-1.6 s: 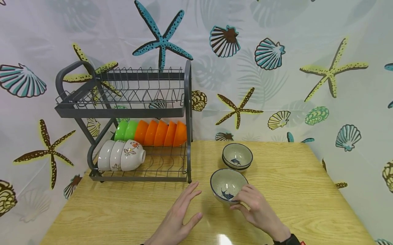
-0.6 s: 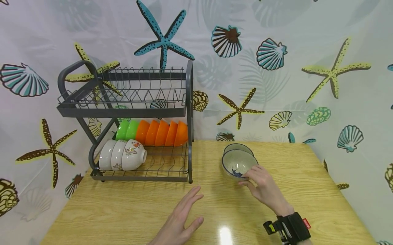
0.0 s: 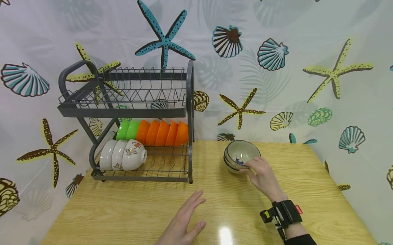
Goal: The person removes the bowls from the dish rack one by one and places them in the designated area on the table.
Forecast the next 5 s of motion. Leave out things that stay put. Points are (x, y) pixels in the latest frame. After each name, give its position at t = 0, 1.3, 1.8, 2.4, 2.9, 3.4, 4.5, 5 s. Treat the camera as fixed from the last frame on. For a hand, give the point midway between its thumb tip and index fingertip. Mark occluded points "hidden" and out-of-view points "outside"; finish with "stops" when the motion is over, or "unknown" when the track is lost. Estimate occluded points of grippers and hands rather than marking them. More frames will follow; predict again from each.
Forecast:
left hand: (208, 205) (209, 209) (206, 208) (195, 196) (181, 186) (152, 172) (133, 162) (134, 158)
right hand: (239, 168) (236, 165) (237, 163) (242, 174) (246, 180) (252, 184) (257, 188) (257, 189)

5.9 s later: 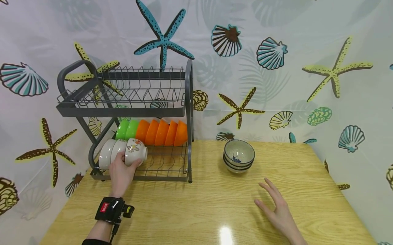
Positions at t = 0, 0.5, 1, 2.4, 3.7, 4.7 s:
white floral ceramic bowl: (136, 153) (136, 153) (138, 153) (164, 172) (204, 208) (234, 204)
left hand: (138, 155) (139, 155) (141, 156) (169, 185) (200, 219) (201, 211)
right hand: (254, 189) (255, 189) (254, 189) (243, 191) (208, 224) (235, 219)

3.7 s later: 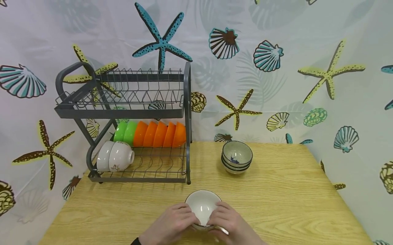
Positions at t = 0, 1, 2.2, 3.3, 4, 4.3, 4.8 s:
white floral ceramic bowl: (203, 209) (232, 204) (270, 191) (273, 174) (273, 168) stops
left hand: (199, 220) (200, 212) (198, 212) (194, 211) (191, 209) (185, 201) (170, 185)
right hand: (207, 224) (233, 219) (264, 204) (267, 187) (267, 179) (267, 177) (267, 182)

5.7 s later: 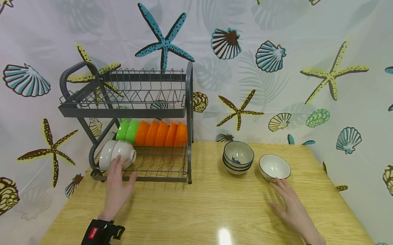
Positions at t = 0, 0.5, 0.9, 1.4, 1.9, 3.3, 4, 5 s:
white floral ceramic bowl: (123, 155) (123, 155) (123, 155) (124, 154) (124, 155) (126, 156) (134, 156) (161, 165)
left hand: (136, 164) (130, 159) (125, 155) (125, 151) (127, 152) (128, 154) (137, 160) (164, 177)
right hand: (266, 189) (267, 191) (267, 191) (267, 191) (267, 190) (271, 187) (267, 182) (252, 180)

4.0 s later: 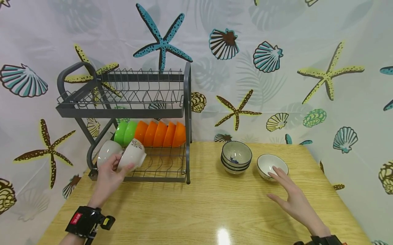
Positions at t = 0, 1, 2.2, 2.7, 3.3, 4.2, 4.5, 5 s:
white floral ceramic bowl: (133, 156) (159, 165) (196, 185) (204, 192) (209, 195) (225, 195) (236, 192) (255, 186)
left hand: (135, 161) (162, 177) (194, 200) (201, 207) (203, 209) (200, 199) (196, 198) (191, 195)
right hand: (265, 181) (250, 179) (219, 191) (212, 201) (216, 209) (229, 208) (238, 206) (256, 199)

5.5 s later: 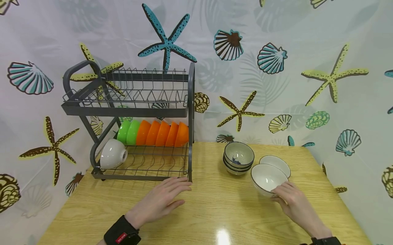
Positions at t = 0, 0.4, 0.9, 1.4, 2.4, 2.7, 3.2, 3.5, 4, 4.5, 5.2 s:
white floral ceramic bowl: (270, 180) (275, 175) (282, 170) (278, 165) stops
left hand: (190, 192) (187, 192) (185, 192) (184, 192) (181, 192) (174, 185) (162, 173) (153, 166) (137, 157) (123, 153) (114, 147)
right hand: (268, 194) (272, 188) (277, 183) (273, 176) (269, 177) (269, 176) (269, 175) (271, 176) (272, 177) stops

